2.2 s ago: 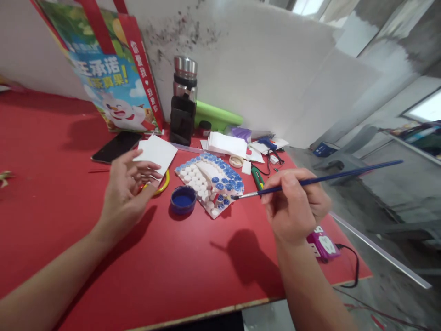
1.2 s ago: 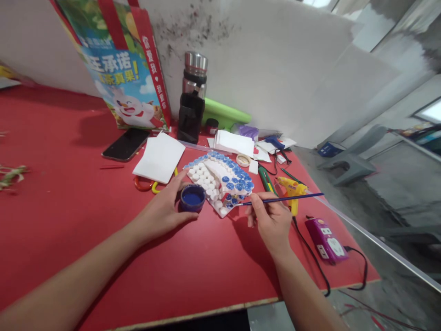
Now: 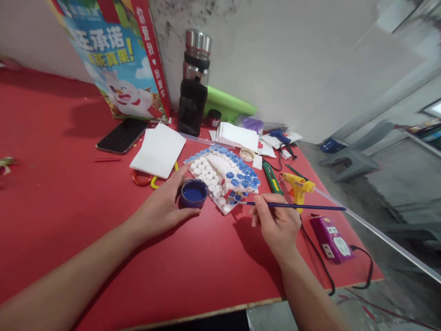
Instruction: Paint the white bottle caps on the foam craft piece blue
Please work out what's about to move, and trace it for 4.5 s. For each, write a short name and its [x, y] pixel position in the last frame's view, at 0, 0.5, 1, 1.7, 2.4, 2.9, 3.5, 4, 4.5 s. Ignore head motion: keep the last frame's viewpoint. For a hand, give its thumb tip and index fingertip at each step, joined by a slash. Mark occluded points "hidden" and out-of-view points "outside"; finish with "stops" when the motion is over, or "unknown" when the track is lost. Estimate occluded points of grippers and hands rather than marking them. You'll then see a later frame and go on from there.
blue paintbrush: [287, 206] [283, 206] [285, 207] [287, 205] [286, 202] [293, 199] [321, 195] [292, 177] [281, 184]
left hand: [200, 207]/[192, 164] [200, 206]/[192, 163] [200, 206]/[192, 162] [200, 206]/[192, 163] [199, 206]/[193, 162] [200, 207]/[192, 163] [198, 195]/[196, 178] [194, 193]/[188, 169] [202, 206]/[191, 167]
right hand: [257, 197]/[254, 207] [252, 200]/[250, 207] [252, 200]/[251, 208] [257, 198]/[254, 207] [259, 195]/[255, 206] [275, 190]/[268, 204] [294, 183]/[280, 195] [269, 163]/[266, 183] [257, 170]/[258, 195]

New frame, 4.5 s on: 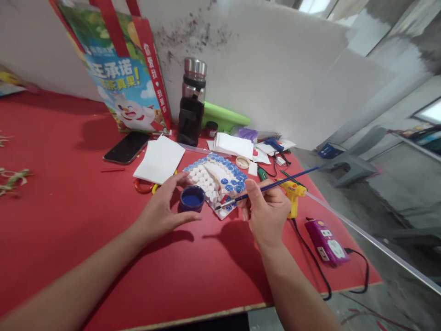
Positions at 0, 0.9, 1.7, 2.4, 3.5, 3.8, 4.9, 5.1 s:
blue paintbrush: [267, 188] [278, 189] [258, 202] [249, 204] [256, 204] [258, 202] [300, 202] [287, 202]
left hand: [200, 211]/[190, 174] [200, 210]/[197, 176] [196, 210]/[201, 185] [197, 211]/[204, 192] [200, 211]/[202, 192] stops
right hand: [246, 176]/[249, 199] [255, 179]/[253, 193] [223, 200]/[222, 208] [217, 202]/[217, 213] [224, 202]/[223, 211] [227, 198]/[225, 208] [256, 195]/[254, 204] [259, 195]/[257, 205]

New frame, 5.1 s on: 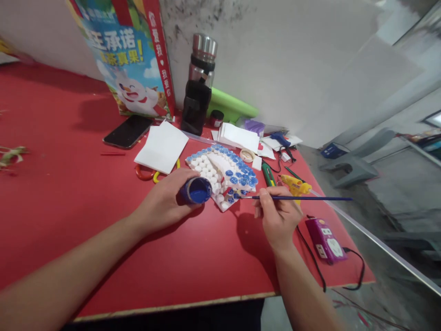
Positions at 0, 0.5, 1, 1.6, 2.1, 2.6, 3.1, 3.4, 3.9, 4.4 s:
blue paintbrush: [294, 198] [285, 205] [279, 208] [276, 206] [277, 207] [277, 206] [278, 207] [275, 208] [275, 211] [285, 211]
right hand: [264, 189]/[262, 199] [251, 196]/[250, 202] [246, 197]/[246, 199] [245, 197]/[244, 200] [246, 197]/[246, 201] [246, 198]/[245, 201] [246, 197]/[244, 200] [244, 198]/[242, 201] [244, 201]/[242, 205] [250, 201]/[250, 204]

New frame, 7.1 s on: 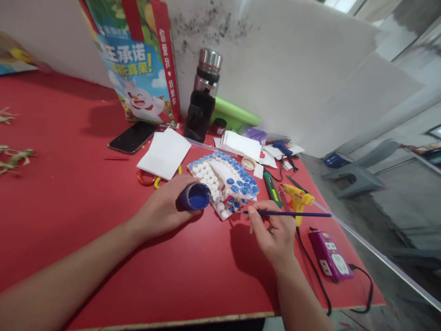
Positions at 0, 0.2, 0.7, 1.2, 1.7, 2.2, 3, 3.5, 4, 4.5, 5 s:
blue paintbrush: [283, 213] [283, 211] [283, 217] [279, 216] [280, 219] [275, 220] [280, 214] [279, 214] [277, 210] stops

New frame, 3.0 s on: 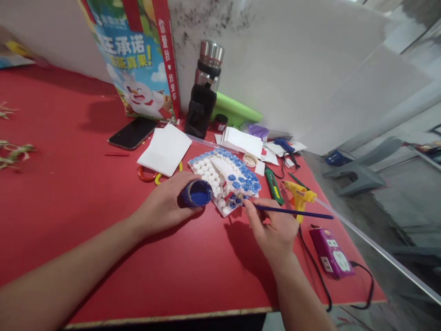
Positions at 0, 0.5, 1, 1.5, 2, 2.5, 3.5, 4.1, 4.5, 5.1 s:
blue paintbrush: [283, 211] [281, 210] [279, 207] [278, 207] [278, 208] [283, 211] [281, 206] [287, 206] [282, 204] [307, 208]
right hand: [246, 201]/[250, 206] [247, 201]/[249, 204] [249, 201]/[247, 205] [247, 202]/[245, 209] [246, 202]/[244, 210] [248, 202]/[247, 207] [252, 202]/[249, 209] [255, 201]/[253, 208] [254, 200]/[251, 205] [269, 202]/[265, 210]

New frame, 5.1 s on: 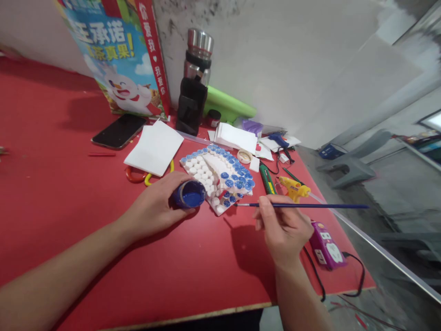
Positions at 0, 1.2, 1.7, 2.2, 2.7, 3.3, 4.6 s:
blue paintbrush: [300, 205] [266, 208] [253, 188] [259, 184] [276, 191] [335, 205] [270, 202]
small jar of blue paint: [189, 195] [186, 194] [188, 195] [189, 199] [193, 206] [196, 207] [193, 204]
left hand: [196, 206]/[197, 185] [193, 203]/[194, 184] [195, 206]/[195, 187] [194, 211]/[197, 190] [198, 217]/[202, 197] [202, 221]/[206, 198] [198, 218]/[202, 198]
right hand: [263, 200]/[259, 208] [233, 201]/[258, 201] [218, 187]/[241, 177] [232, 188]/[251, 178] [242, 197]/[267, 182] [354, 179]/[290, 202] [277, 179]/[259, 204]

